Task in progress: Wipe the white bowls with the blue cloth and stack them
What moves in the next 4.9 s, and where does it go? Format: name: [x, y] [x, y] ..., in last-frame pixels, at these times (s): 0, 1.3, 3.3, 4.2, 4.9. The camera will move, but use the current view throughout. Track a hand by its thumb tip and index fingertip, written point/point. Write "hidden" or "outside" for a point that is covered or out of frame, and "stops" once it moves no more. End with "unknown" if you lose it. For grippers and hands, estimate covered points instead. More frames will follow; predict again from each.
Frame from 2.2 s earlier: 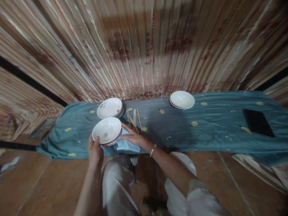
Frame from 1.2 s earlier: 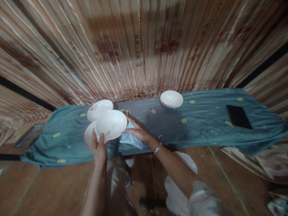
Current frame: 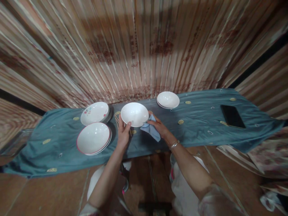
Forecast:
small white bowl: [135, 115] [143, 123] stops
light blue cloth: [152, 128] [144, 120] [144, 115] [148, 119] [152, 124]
left hand: [131, 121]/[121, 113] [138, 123]/[138, 120] [139, 123]/[138, 118] stops
right hand: [146, 122]/[145, 112] [148, 125]/[146, 116] [145, 121]/[143, 111] [151, 124]/[148, 116] [154, 129]/[150, 125]

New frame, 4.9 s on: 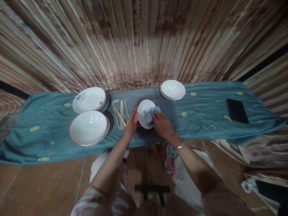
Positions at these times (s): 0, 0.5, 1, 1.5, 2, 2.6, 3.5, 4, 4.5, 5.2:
light blue cloth: [153, 115] [146, 122] [142, 124] [142, 117] [144, 109] [144, 109] [145, 109] [148, 112] [149, 118] [143, 121]
right hand: [155, 121]/[151, 116] [148, 128]/[144, 127] [140, 125]/[140, 123] [139, 117]/[137, 116] [141, 105]/[145, 114] [141, 108]/[141, 109] [147, 111]/[143, 108] [151, 115]/[149, 114] [153, 123]/[146, 120] [146, 124]/[140, 117]

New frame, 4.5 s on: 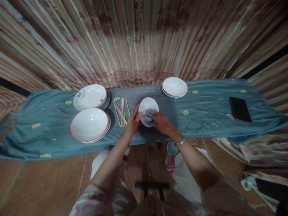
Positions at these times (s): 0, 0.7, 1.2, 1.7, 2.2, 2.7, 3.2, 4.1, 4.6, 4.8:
light blue cloth: [149, 116] [144, 119] [143, 114] [145, 107] [151, 107] [154, 112] [153, 124] [143, 113] [144, 103] [147, 101]
right hand: [154, 121]/[147, 118] [147, 122]/[141, 115] [145, 115]/[141, 106] [150, 107]/[145, 99] [156, 107]/[151, 101] [158, 114]/[154, 110] [154, 124]/[150, 120] [142, 113]/[141, 112] [144, 104]/[144, 99] [147, 100]/[147, 97]

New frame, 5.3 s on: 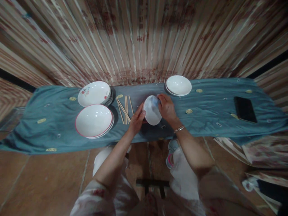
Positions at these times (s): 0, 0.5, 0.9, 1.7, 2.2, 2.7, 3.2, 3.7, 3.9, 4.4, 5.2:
light blue cloth: [156, 104] [152, 106] [154, 110] [150, 115] [146, 112] [148, 107] [149, 112] [147, 115] [145, 111] [146, 106] [154, 110]
right hand: [160, 103]/[155, 97] [156, 106]/[151, 104] [157, 111]/[154, 109] [152, 121]/[146, 114] [148, 118]/[141, 108] [151, 116]/[145, 108] [153, 119]/[146, 114] [150, 119]/[142, 116] [148, 116]/[140, 110] [147, 113]/[142, 103] [156, 115]/[153, 115]

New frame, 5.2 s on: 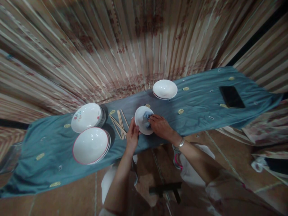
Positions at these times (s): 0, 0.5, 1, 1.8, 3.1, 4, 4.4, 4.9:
light blue cloth: [148, 119] [147, 126] [141, 126] [138, 121] [141, 126] [140, 115] [142, 114] [145, 118]
right hand: [151, 124]/[148, 123] [150, 129]/[146, 128] [145, 130]/[137, 123] [142, 126]/[135, 118] [143, 129]/[137, 129] [142, 122]/[137, 111] [143, 123]/[140, 112] [148, 122]/[145, 117]

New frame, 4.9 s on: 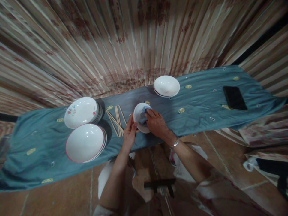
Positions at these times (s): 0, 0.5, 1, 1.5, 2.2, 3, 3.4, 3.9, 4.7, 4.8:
light blue cloth: [144, 116] [145, 120] [143, 126] [141, 127] [139, 118] [143, 116] [143, 120] [141, 125] [139, 117] [140, 113]
right hand: [147, 120]/[144, 114] [150, 123]/[147, 123] [146, 129]/[142, 127] [139, 128]/[135, 124] [140, 123]/[136, 110] [146, 120]/[144, 119] [145, 125]/[144, 125] [141, 126]/[138, 127] [141, 122]/[135, 112] [141, 122]/[136, 110]

